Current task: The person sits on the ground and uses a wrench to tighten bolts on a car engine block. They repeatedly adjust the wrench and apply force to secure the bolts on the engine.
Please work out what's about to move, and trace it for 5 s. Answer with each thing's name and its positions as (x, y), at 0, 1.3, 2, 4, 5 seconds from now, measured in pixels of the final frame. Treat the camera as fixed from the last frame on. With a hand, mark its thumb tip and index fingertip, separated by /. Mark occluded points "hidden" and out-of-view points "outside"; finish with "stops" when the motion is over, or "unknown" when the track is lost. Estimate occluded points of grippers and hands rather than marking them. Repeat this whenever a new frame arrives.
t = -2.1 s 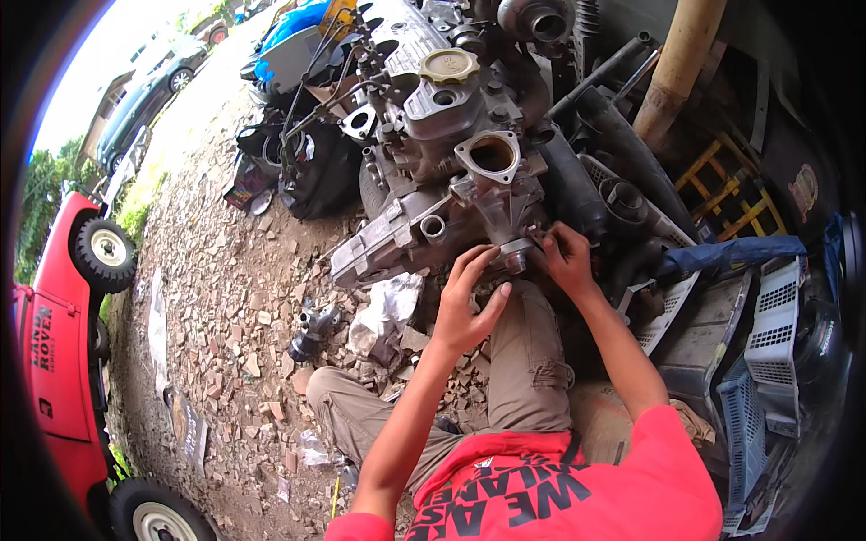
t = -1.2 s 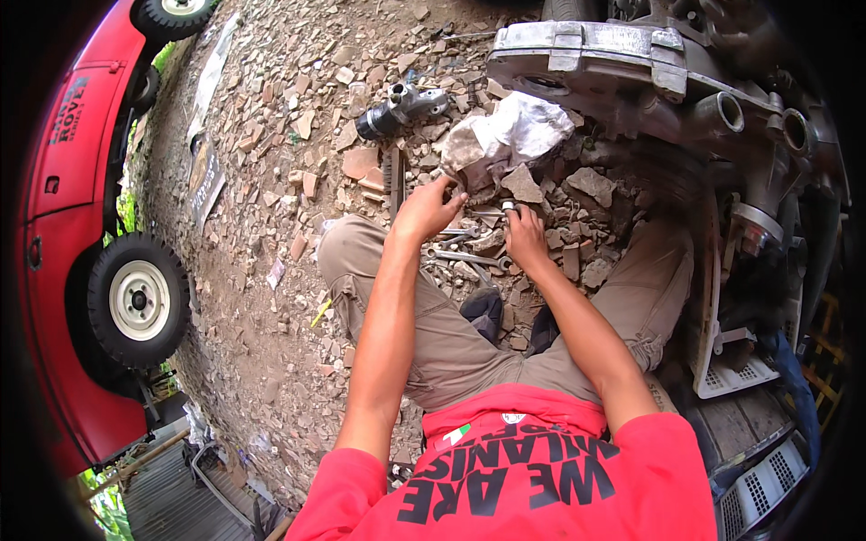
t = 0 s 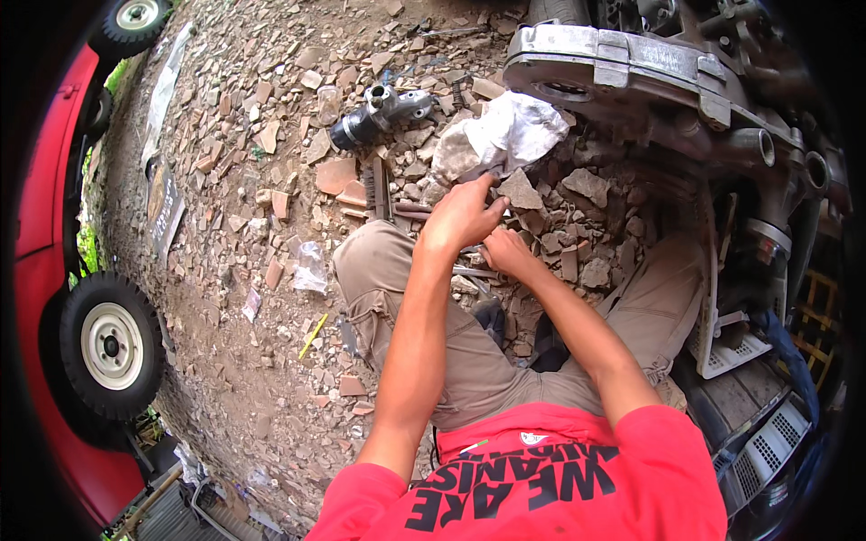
silver combination wrench: hidden hidden hidden (761, 257) (788, 265)
left hand: (507, 201)/(492, 184) (789, 112)/(781, 68) unknown

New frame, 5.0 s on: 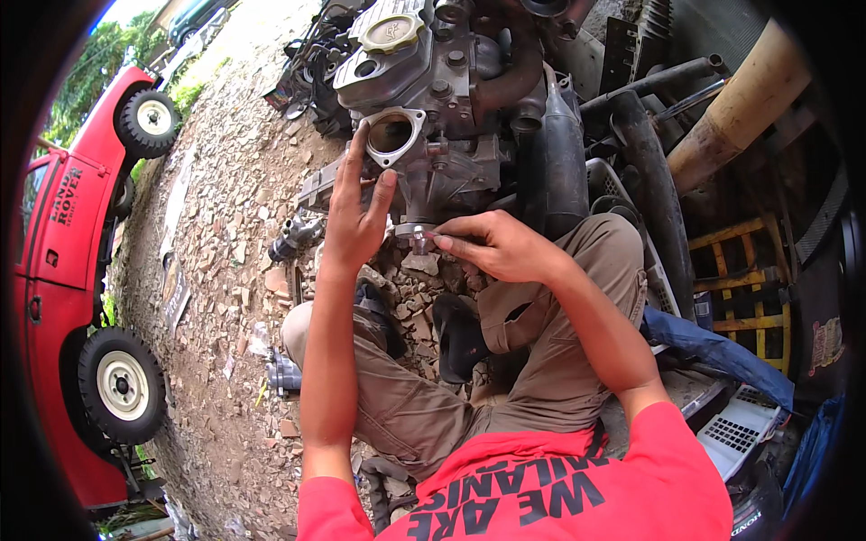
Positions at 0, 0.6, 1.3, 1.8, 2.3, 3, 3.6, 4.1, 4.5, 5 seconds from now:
silver combination wrench: (453, 241) (503, 194) (512, 195) (478, 191) (472, 188) (482, 186) (488, 191) (489, 186) stops
left hand: (394, 172)/(362, 128) (397, 183)/(399, 165) (491, 220)/(478, 189) (434, 189)/(428, 180) (440, 181)/(437, 180) (438, 187)/(432, 183) (440, 184)/(432, 179) (441, 183)/(433, 181) (441, 182)/(434, 180) (447, 178)/(445, 176)
right hand: (443, 241)/(436, 243) (490, 191)/(485, 190) (506, 195)/(511, 195) (471, 188)/(470, 192) (463, 189)/(469, 193) (495, 170)/(500, 198) (535, 166)/(510, 180) (552, 159)/(527, 176) (560, 154)/(526, 164) (564, 149)/(532, 161)

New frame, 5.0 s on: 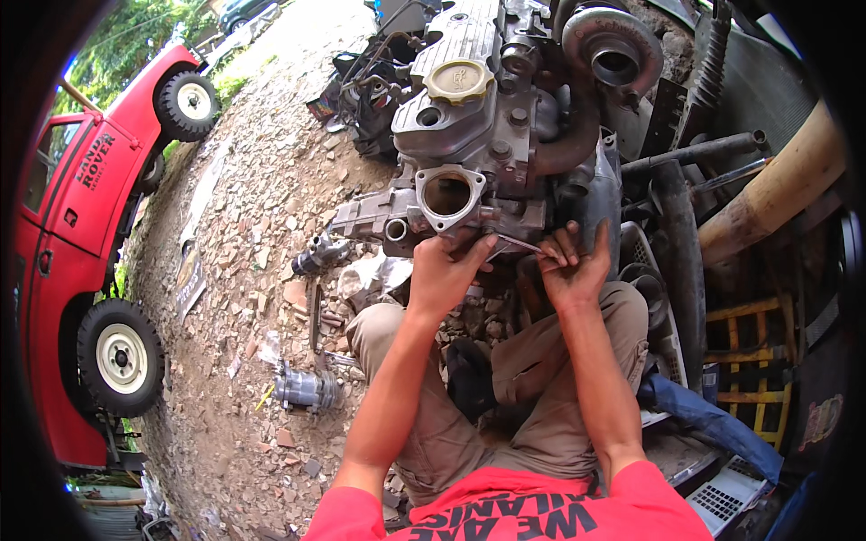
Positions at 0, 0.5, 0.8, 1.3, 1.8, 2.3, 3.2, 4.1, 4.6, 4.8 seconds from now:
left hand: (492, 239)/(489, 234) (495, 236)/(493, 232) (494, 233)/(493, 232) (497, 234)/(491, 237) (498, 232)/(489, 229) (495, 229)/(494, 230) (500, 231)/(491, 229) (500, 228)/(492, 231) stops
right hand: (607, 220)/(575, 231) (636, 217)/(599, 234) (611, 214)/(584, 233) (576, 227)/(562, 238) (576, 222)/(561, 232) (627, 226)/(596, 248) (571, 231)/(558, 242) (599, 221)/(579, 233) (605, 218)/(583, 234) (622, 200)/(596, 237)

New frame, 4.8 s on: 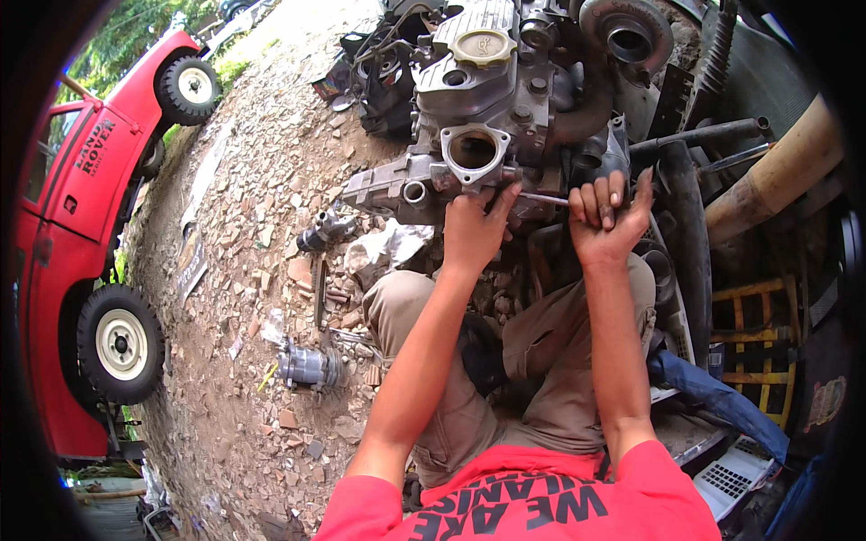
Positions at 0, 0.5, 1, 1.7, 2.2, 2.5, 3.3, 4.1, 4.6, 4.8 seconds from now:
silver combination wrench: (555, 202) (545, 195) (532, 214) (542, 212) (534, 209) stops
left hand: (517, 186)/(511, 196) (506, 186)/(508, 201) (502, 192)/(508, 199) (508, 198)/(499, 200) (504, 200)/(499, 199) (508, 201)/(502, 201) (507, 197)/(504, 198) stops
right hand: (635, 166)/(612, 199) (602, 136)/(579, 176) (560, 201)/(544, 231) (601, 181)/(576, 196) (570, 187)/(550, 202) (566, 184)/(545, 202) (576, 187)/(561, 216) (554, 192)/(551, 217) (551, 197)/(544, 214) (556, 192)/(550, 209)

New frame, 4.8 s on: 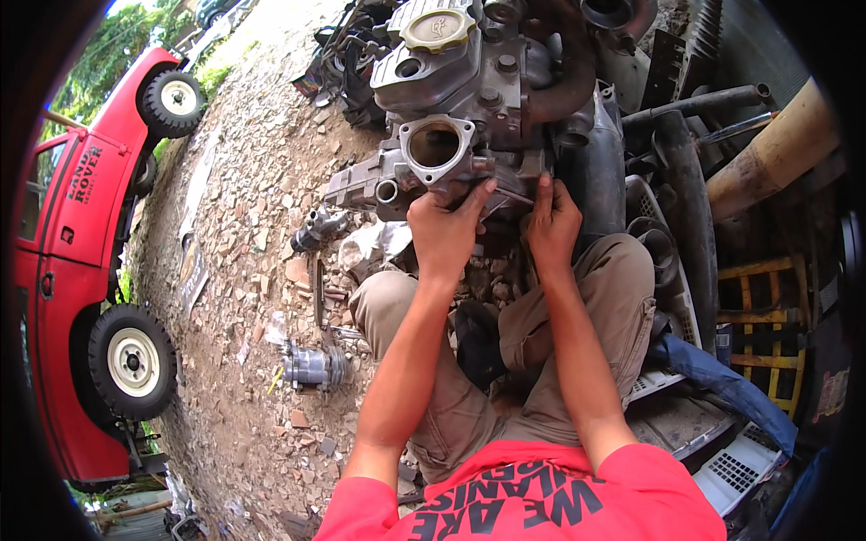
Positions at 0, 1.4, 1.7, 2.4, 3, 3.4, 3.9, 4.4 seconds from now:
silver combination wrench: (518, 197) (529, 199) (528, 199) (523, 199) (530, 201) (527, 204) (520, 204) (535, 205)
right hand: (542, 177)/(537, 194) (541, 181)/(559, 210) (548, 179)/(563, 207) (542, 186)/(547, 206) (547, 180)/(561, 210) (546, 188)/(558, 214) (539, 187)/(540, 210) (556, 180)/(570, 215)

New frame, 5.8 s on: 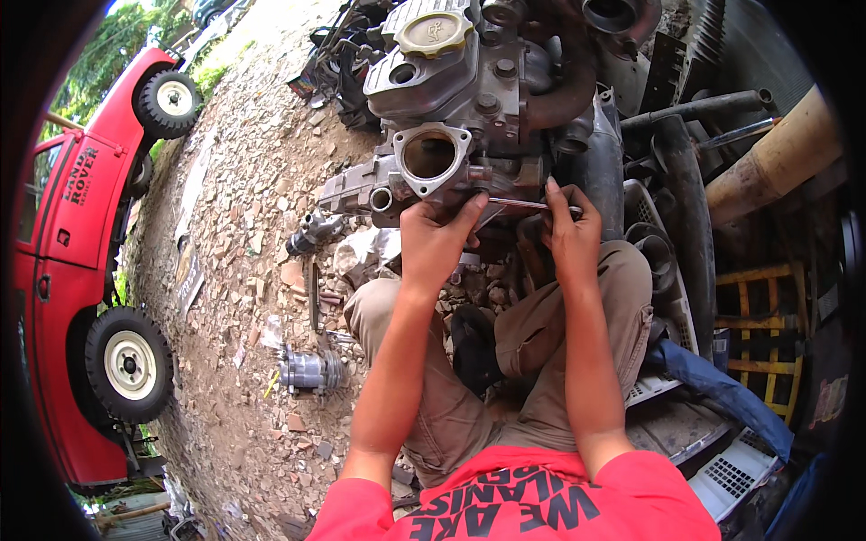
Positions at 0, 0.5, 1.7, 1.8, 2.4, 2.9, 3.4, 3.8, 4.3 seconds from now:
silver combination wrench: (530, 204) (524, 208) (533, 212) (529, 210) (517, 211) (531, 209) (524, 206) (506, 208) (530, 204)
left hand: (483, 199)/(480, 203) (487, 198)/(477, 198) (483, 205)/(480, 206) (484, 203)/(480, 202) (490, 200)/(480, 196) (481, 201)/(479, 199) (482, 205)/(482, 203) (472, 203)/(458, 203) (481, 205)/(470, 197)
right hand: (552, 182)/(547, 205) (559, 186)/(532, 208) (564, 202)/(550, 207) (560, 197)/(544, 204) (545, 208)/(527, 208) (551, 205)/(546, 210) (554, 201)/(542, 204) (533, 212)/(525, 209) (561, 200)/(548, 207)

